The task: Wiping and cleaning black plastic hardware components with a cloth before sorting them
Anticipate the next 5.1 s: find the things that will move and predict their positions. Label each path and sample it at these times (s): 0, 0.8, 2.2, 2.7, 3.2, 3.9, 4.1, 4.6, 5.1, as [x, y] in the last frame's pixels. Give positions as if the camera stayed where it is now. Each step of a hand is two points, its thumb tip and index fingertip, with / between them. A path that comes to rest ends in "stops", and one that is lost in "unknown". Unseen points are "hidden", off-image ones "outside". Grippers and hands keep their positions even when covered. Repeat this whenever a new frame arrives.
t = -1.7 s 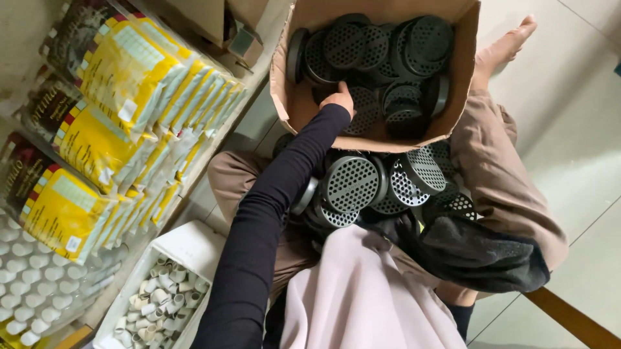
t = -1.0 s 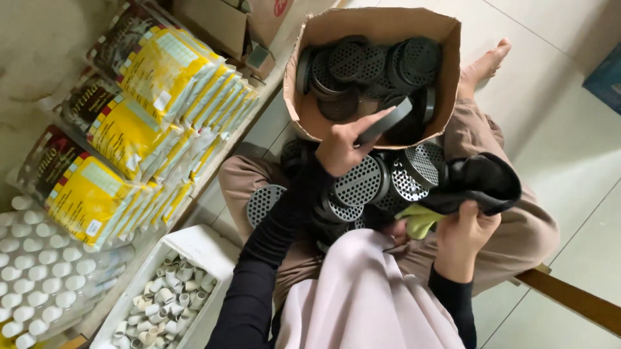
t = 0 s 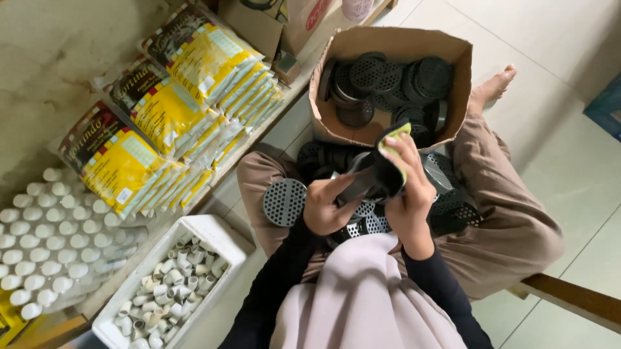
black and green cloth: [390, 160] [398, 166] [392, 190] [351, 195] [348, 190] [406, 184] [370, 173] [365, 170] [366, 171]
round black perforated drain cover: [361, 182] [364, 175] [375, 167] [346, 164] [348, 168] [369, 174] [359, 147] [348, 154] [349, 187]
left hand: [362, 190]/[362, 175] [369, 184]/[372, 160] [370, 196]/[382, 138] [313, 177]/[337, 123] [315, 187]/[340, 131] [352, 172]/[348, 154] [333, 168]/[349, 151] [327, 175]/[345, 165] [327, 199]/[328, 219]
right hand: [393, 161]/[383, 146] [401, 161]/[391, 161] [404, 181]/[398, 189] [347, 207]/[347, 192] [338, 211]/[355, 166] [405, 179]/[412, 165] [356, 192]/[351, 172] [356, 185]/[357, 151] [371, 168]/[369, 139]

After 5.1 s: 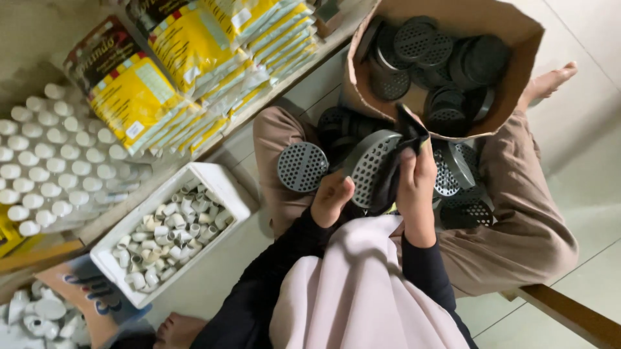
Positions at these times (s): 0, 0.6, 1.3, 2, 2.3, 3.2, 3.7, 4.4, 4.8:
black and green cloth: [400, 155] [373, 204] [501, 246] [499, 229] [526, 183] [462, 153] [415, 131] [484, 135] [390, 167]
round black perforated drain cover: [374, 169] [299, 171] [308, 162] stops
round black perforated drain cover: [389, 82] [389, 82] [392, 84] [387, 83] [427, 65] [443, 155] [444, 143] [417, 148] [458, 122]
left hand: [350, 177]/[345, 198] [280, 157]/[282, 153] [396, 81]/[398, 75] [386, 61]/[385, 64] [417, 58]/[414, 60] [417, 152]/[401, 173] [407, 152]/[406, 177] [416, 161]/[401, 149] [450, 144]/[459, 126]
right hand: [407, 153]/[411, 122] [329, 202]/[338, 207] [567, 261]/[578, 258] [578, 50]/[568, 54] [589, 179]/[567, 142] [458, 167]/[472, 144] [443, 148]/[445, 131] [437, 151]/[412, 130] [427, 140]/[429, 122]

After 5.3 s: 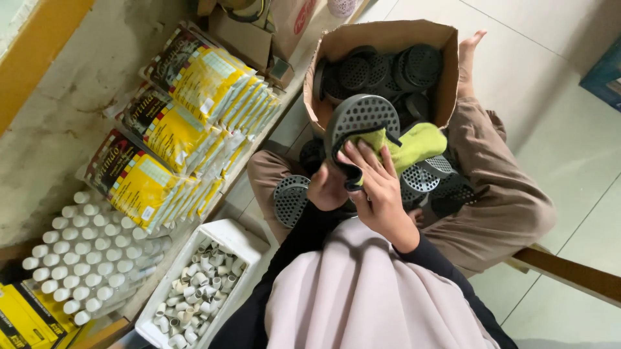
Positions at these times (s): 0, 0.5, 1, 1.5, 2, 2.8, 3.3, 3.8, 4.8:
black and green cloth: [393, 150] [384, 145] [395, 151] [376, 154] [396, 144] [377, 143] [369, 150] [363, 165] [359, 194]
round black perforated drain cover: [363, 131] [359, 129] [366, 131] [358, 126] [371, 137] [357, 157] [350, 149] [344, 149] [355, 165]
left hand: [353, 174]/[361, 165] [350, 157]/[375, 155] [349, 165]/[364, 161] [336, 150]/[351, 134] [338, 167]/[358, 160] [338, 170]/[344, 117] [321, 159]/[341, 106] [312, 161]/[332, 109] [332, 180]/[348, 132]
right hand: [352, 183]/[346, 148] [364, 190]/[356, 152] [379, 183]/[375, 143] [374, 175]/[374, 139] [366, 175]/[381, 145] [369, 160]/[370, 134] [357, 164]/[358, 134] [353, 178]/[351, 150] [368, 180]/[382, 199]

